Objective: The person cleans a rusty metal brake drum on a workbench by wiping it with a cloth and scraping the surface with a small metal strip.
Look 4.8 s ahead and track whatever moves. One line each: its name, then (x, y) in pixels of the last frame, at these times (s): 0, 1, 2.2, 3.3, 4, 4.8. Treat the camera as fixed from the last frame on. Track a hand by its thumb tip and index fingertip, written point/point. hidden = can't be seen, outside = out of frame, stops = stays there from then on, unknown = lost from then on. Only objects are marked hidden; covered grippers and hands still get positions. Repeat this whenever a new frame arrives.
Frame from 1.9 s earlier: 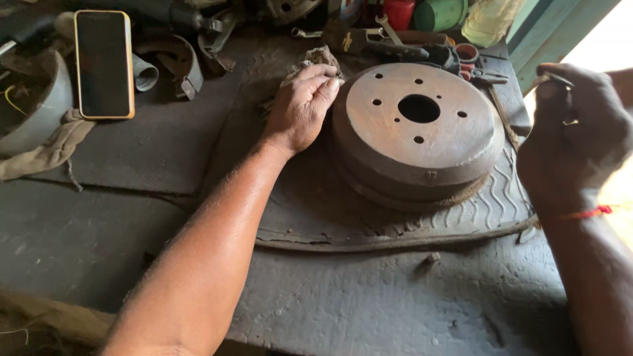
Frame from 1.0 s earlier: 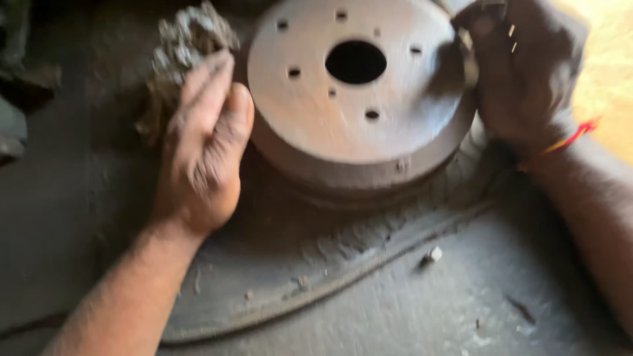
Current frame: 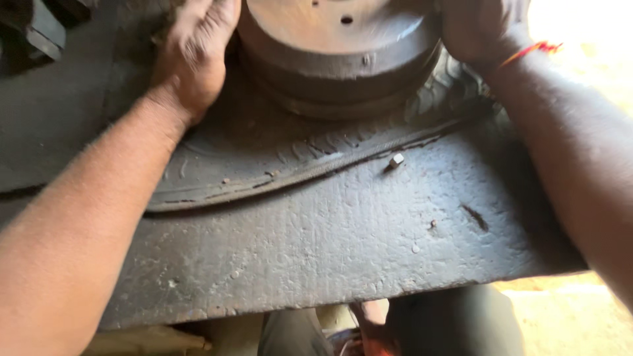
small flat metal scraper strip: hidden outside hidden (403, 13) (393, 18) (394, 16)
left hand: outside (251, 12)/(246, 9) outside outside outside outside
right hand: (451, 5)/(454, 10) outside outside (425, 12)/(418, 13) (416, 19)/(412, 17) (395, 9)/(393, 11)

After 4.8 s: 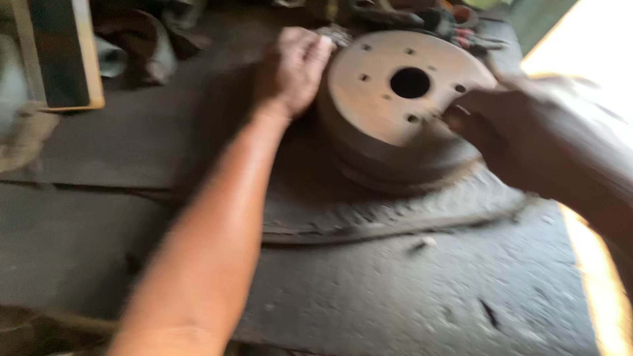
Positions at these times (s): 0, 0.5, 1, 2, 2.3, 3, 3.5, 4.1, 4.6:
small flat metal scraper strip: (437, 117) (433, 106) (440, 119) (428, 117) (403, 110) (384, 97) (384, 97) (381, 107) (381, 107)
left hand: (326, 40)/(321, 42) (313, 40)/(318, 44) (314, 42)/(311, 42) (315, 44)/(311, 40) (313, 43)/(308, 38) (310, 43)/(308, 40) (317, 40)/(314, 37) (321, 43)/(319, 40) (320, 37)/(317, 33)
right hand: (439, 114)/(438, 112) (454, 114)/(450, 109) (446, 114)/(445, 109) (444, 124)/(441, 116) (425, 115)/(429, 108) (407, 105)/(418, 106) (400, 104)/(401, 97) (402, 107)/(413, 107) (398, 114)/(403, 107)

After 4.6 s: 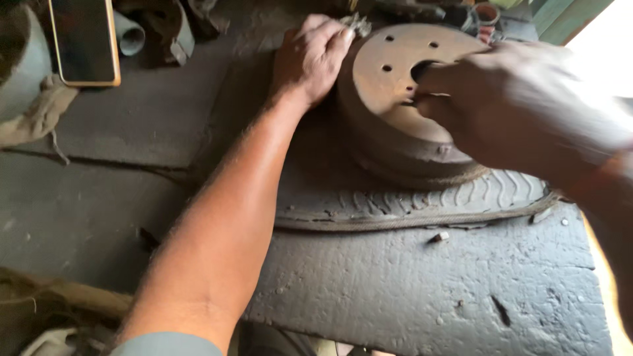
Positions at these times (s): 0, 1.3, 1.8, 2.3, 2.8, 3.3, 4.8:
small flat metal scraper strip: (410, 101) (411, 122) (373, 99) (360, 78) (360, 87) (397, 89) (390, 83)
right hand: (428, 107)/(433, 101) (410, 119)/(414, 116) (398, 97)/(407, 94) (382, 83)/(406, 77) (382, 88)/(389, 80) (419, 89)/(425, 91) (400, 80)/(412, 81)

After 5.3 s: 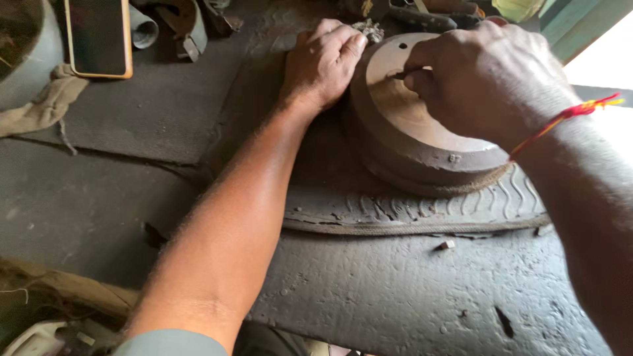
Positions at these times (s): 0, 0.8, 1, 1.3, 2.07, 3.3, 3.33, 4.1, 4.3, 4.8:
small flat metal scraper strip: (400, 75) (396, 80) (392, 76) (394, 77) (408, 101) (386, 89) (389, 91) (390, 59) (400, 77) (391, 57)
right hand: (410, 78)/(416, 72) (414, 84)/(434, 90) (409, 76)/(421, 78) (408, 77)/(425, 73) (413, 106)/(432, 98) (402, 94)/(417, 92) (397, 93)/(411, 87) (398, 62)/(406, 55) (412, 81)/(421, 69) (406, 52)/(409, 46)

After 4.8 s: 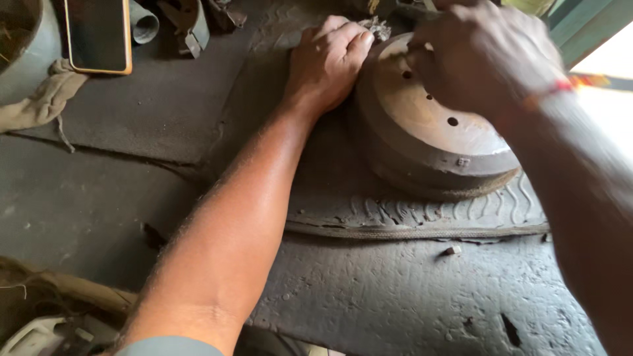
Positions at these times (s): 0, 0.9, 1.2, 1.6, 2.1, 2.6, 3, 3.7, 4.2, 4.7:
small flat metal scraper strip: (405, 54) (393, 60) (396, 58) (446, 120) (438, 107) (443, 103) (426, 84) (459, 135) (461, 145) (446, 146)
right hand: (422, 50)/(424, 44) (407, 68)/(411, 56) (406, 67)/(409, 46) (464, 127)/(467, 127) (452, 114)/(452, 108) (457, 112)/(453, 103) (440, 85)/(447, 84) (470, 142)/(464, 140) (478, 160)/(472, 149) (465, 157)/(458, 147)

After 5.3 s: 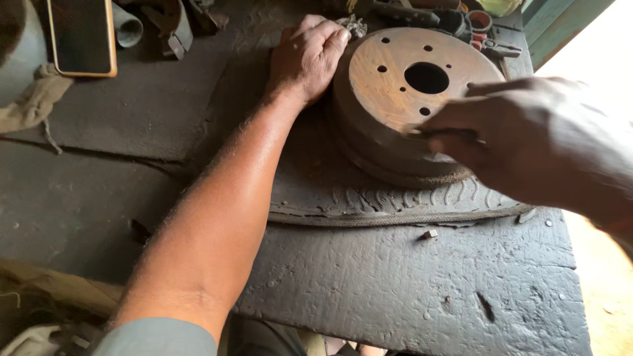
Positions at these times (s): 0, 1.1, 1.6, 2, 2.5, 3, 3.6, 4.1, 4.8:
small flat metal scraper strip: (423, 132) (437, 137) (427, 129) (405, 122) (398, 117) (362, 97) (396, 116) (394, 95) (398, 103)
right hand: (446, 148)/(439, 135) (438, 142)/(430, 129) (423, 134)/(420, 122) (401, 128)/(396, 116) (395, 122)/(395, 113) (380, 107)/(378, 96) (406, 128)/(403, 121) (408, 100)/(409, 93) (414, 109)/(422, 103)

